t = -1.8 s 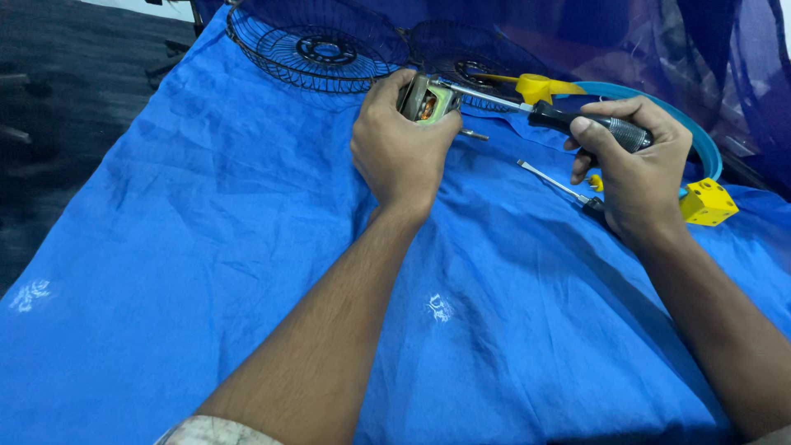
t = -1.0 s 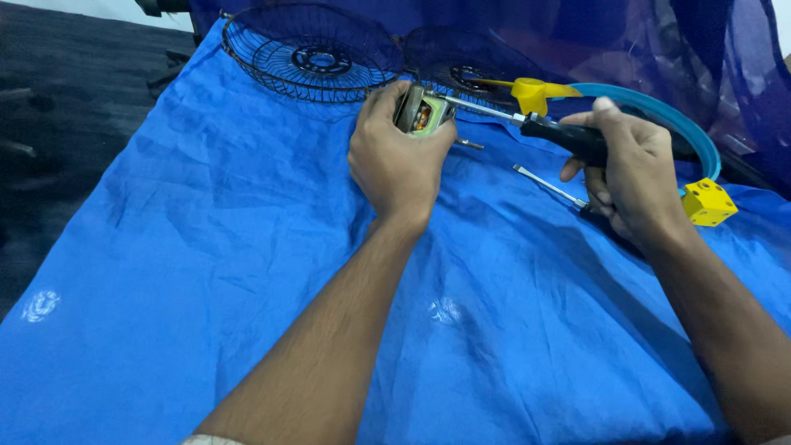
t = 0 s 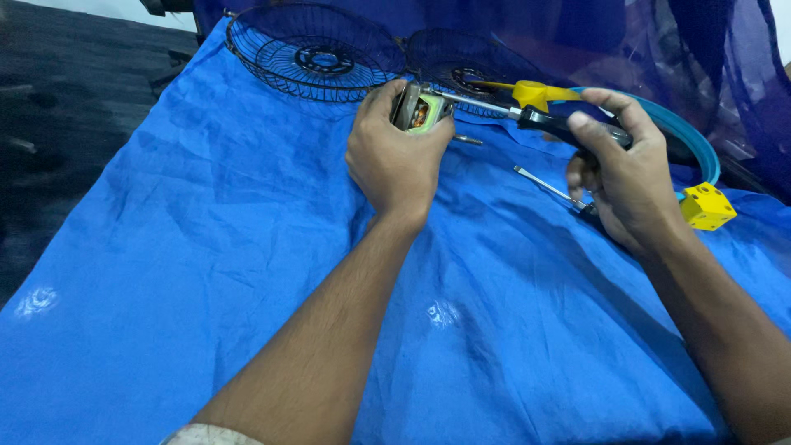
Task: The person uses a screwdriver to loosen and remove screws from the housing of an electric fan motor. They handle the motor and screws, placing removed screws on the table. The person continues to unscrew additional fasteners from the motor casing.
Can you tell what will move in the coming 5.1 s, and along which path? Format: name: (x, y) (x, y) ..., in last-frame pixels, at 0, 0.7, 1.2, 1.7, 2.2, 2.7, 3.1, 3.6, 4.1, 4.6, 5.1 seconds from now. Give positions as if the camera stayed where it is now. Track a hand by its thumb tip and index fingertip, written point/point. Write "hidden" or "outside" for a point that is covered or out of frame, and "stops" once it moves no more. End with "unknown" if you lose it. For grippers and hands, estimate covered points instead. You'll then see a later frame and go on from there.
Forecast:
right hand: (577, 124)/(578, 99) (582, 122)/(563, 130) (567, 139)/(565, 124) (571, 133)/(560, 125) (583, 125)/(569, 111) (586, 138)/(577, 127) (599, 120)/(589, 108) (587, 122)/(569, 119) (585, 118)/(566, 138) (583, 112)/(569, 129) (588, 113)/(557, 122)

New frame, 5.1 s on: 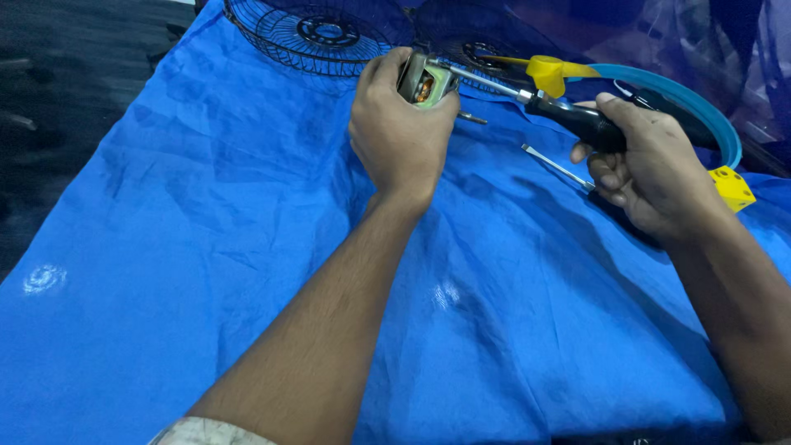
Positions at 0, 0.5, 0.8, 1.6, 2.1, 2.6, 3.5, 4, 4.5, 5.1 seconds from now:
large black-handled screwdriver: (538, 104) (535, 111) (540, 108) (539, 105) (530, 111) (548, 91) (544, 94) (540, 96) stops
right hand: (607, 93)/(574, 103) (591, 105)/(570, 115) (585, 129)/(586, 113) (603, 98)/(585, 116) (591, 108)/(570, 120) (593, 109)/(594, 92) (591, 109)/(598, 92) (590, 104)/(588, 99) (615, 92)/(593, 118) (616, 86)/(600, 109)

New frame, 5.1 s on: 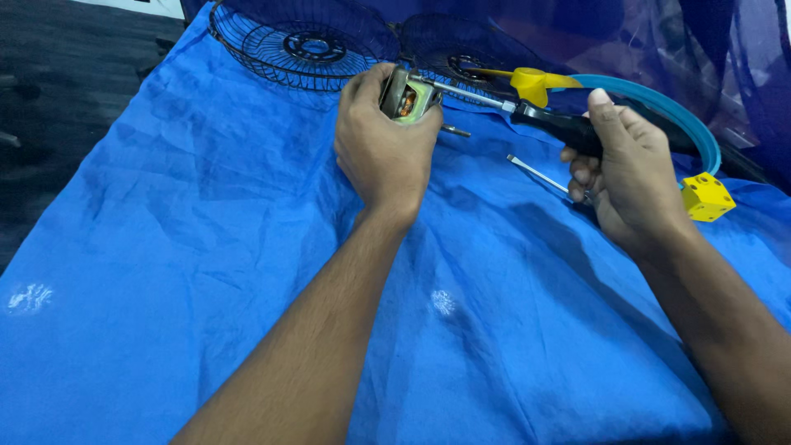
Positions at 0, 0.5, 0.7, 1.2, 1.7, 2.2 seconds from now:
right hand: (597, 101)/(583, 122) (585, 112)/(584, 115) (586, 114)/(592, 112) (590, 107)/(578, 126) (588, 120)/(581, 136) (598, 109)/(595, 126)

